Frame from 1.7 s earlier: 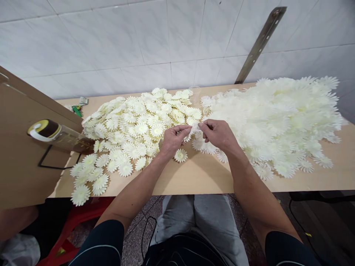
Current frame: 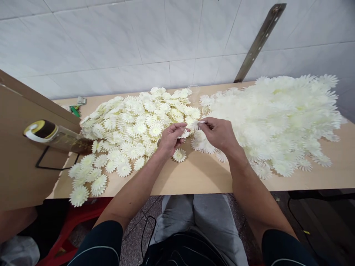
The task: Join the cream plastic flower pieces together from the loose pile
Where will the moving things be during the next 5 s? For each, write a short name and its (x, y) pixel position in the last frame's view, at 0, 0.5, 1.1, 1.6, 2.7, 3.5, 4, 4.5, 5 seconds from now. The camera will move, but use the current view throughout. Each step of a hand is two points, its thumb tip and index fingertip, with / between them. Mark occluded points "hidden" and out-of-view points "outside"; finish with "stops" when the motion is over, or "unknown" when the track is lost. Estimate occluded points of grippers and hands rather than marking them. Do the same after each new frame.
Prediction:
left hand: (188, 128)/(186, 126) (188, 124)/(186, 123) (187, 124)/(186, 121) (181, 123)/(184, 124) (184, 123)/(183, 134) (186, 123)/(180, 131) (187, 124)/(181, 132) (188, 124)/(184, 128) (185, 121)/(182, 130)
right hand: (199, 124)/(197, 129) (232, 107)/(231, 106) (180, 128)/(194, 137) (192, 122)/(200, 131) (188, 124)/(195, 134) (181, 129)/(192, 135) (187, 127)/(190, 134) (184, 127)/(193, 136) (188, 131)/(193, 138)

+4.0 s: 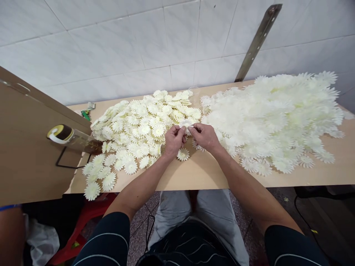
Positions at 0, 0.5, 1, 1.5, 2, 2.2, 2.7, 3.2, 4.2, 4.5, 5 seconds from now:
small stack of cream flower pieces: (187, 129) (185, 129) (187, 129) (190, 130) (198, 129) (191, 129) (189, 130) (189, 129) (186, 128) (184, 127) (187, 128)
thin cream flower piece: hidden hidden hidden hidden hidden hidden hidden hidden (190, 128) (195, 126) (211, 118)
left hand: (187, 124)/(182, 132) (188, 124)/(185, 128) (185, 121)/(183, 130) (190, 124)/(186, 130) (197, 124)/(192, 129) (191, 123)/(187, 129) (188, 123)/(186, 130) (188, 123)/(186, 130) (184, 122)/(181, 130) (181, 119)/(178, 128) (186, 123)/(182, 131)
right hand: (187, 127)/(191, 134) (185, 127)/(194, 136) (188, 131)/(193, 137) (212, 119)/(215, 128) (220, 111)/(217, 117) (190, 123)/(193, 129) (185, 124)/(198, 134) (187, 125)/(197, 136) (190, 129)/(194, 137) (197, 123)/(201, 134) (213, 109)/(212, 123)

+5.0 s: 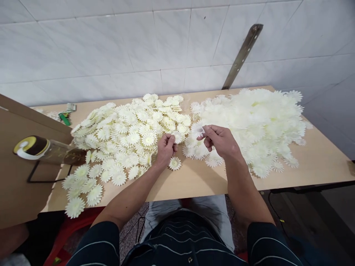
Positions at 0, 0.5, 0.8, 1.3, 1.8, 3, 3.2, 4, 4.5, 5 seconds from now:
thin cream flower piece: (200, 132) (206, 126) (208, 133) hidden hidden hidden hidden hidden hidden hidden
left hand: (177, 134)/(173, 140) (178, 134)/(173, 140) (178, 135)/(174, 140) (178, 135)/(174, 140) (178, 134)/(176, 139) (178, 134)/(176, 139) (179, 135)/(178, 140) (180, 137)/(177, 141) (180, 135)/(175, 138) (183, 139)/(182, 136)
right hand: (202, 125)/(202, 135) (212, 117)/(209, 132) (204, 126)/(209, 136) (237, 108)/(240, 121) (178, 132)/(184, 137) (174, 135)/(186, 142) (173, 136)/(186, 141) (173, 140)/(187, 145) (174, 142)/(183, 144) (178, 137)/(188, 142)

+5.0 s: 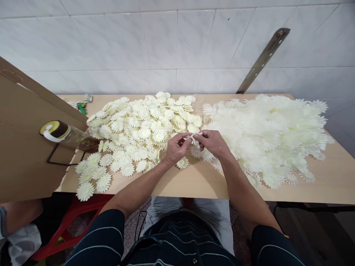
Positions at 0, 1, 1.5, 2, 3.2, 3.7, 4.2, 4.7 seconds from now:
small stack of cream flower pieces: (192, 139) (190, 139) (184, 135) (188, 136) (192, 144) (193, 138) stops
thin cream flower piece: hidden hidden (193, 136) (201, 133) (208, 132) hidden hidden hidden
left hand: (194, 138)/(193, 136) (190, 133)/(188, 138) (181, 126)/(178, 133) (185, 130)/(183, 136) (195, 138)/(192, 137) (200, 142)/(192, 142) (201, 141)/(191, 146) (199, 142)/(190, 146)
right hand: (189, 135)/(198, 142) (187, 139)/(192, 141) (192, 137)/(196, 139) (198, 133)/(204, 140) (211, 125)/(218, 140) (195, 130)/(201, 143) (197, 130)/(203, 143) (198, 134)/(199, 131)

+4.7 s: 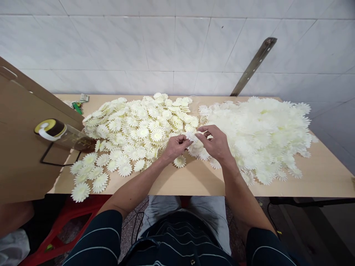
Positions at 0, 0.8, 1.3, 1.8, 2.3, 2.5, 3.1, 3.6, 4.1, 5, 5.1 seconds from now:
left hand: (196, 140)/(187, 145) (200, 143)/(188, 148) (200, 143)/(191, 148) (195, 140)/(193, 135) (192, 136)/(185, 133) (189, 134)/(183, 134) (187, 138)/(191, 137) (183, 135)/(188, 134) (188, 133)/(187, 133) (189, 133)/(188, 140) (189, 134)/(188, 141)
right hand: (195, 133)/(196, 131) (216, 124)/(214, 125) (199, 134)/(199, 138) (217, 130)/(216, 131) (241, 121)/(239, 119) (196, 131)/(196, 132) (187, 132)/(192, 140) (190, 129)/(198, 141) (193, 129)/(197, 140) (192, 132)/(198, 143) (193, 132)/(199, 142)

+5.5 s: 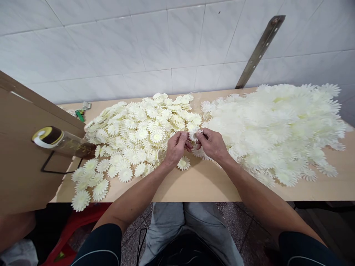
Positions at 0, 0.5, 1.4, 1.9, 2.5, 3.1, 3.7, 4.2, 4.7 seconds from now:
thin cream flower piece: hidden hidden hidden hidden (200, 132) (211, 124) hidden hidden hidden
left hand: (189, 131)/(189, 138) (193, 133)/(192, 140) (194, 134)/(190, 139) (194, 134)/(190, 139) (191, 132)/(187, 138) (190, 132)/(186, 137) (194, 134)/(191, 139) stops
right hand: (193, 131)/(199, 140) (196, 126)/(205, 141) (195, 131)/(197, 129) (191, 135)/(191, 135) (202, 123)/(204, 129) (212, 120)/(213, 127) (191, 134)/(191, 132) (196, 129)/(197, 130) (194, 133)/(207, 142)

